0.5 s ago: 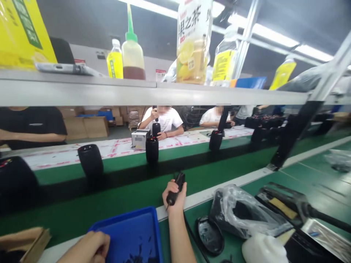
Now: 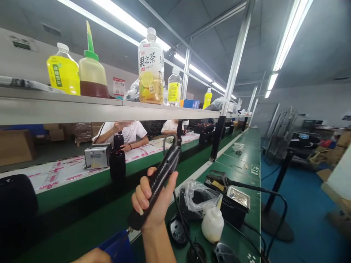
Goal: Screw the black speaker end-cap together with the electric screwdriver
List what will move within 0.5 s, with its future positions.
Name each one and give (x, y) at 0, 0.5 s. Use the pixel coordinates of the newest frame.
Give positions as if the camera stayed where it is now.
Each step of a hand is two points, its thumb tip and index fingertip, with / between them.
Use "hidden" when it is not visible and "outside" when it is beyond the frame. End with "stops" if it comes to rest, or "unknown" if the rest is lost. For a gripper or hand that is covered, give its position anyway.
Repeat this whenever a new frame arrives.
black electric screwdriver: (155, 186) (163, 184)
right hand: (175, 172)/(151, 174) (190, 181)/(153, 180)

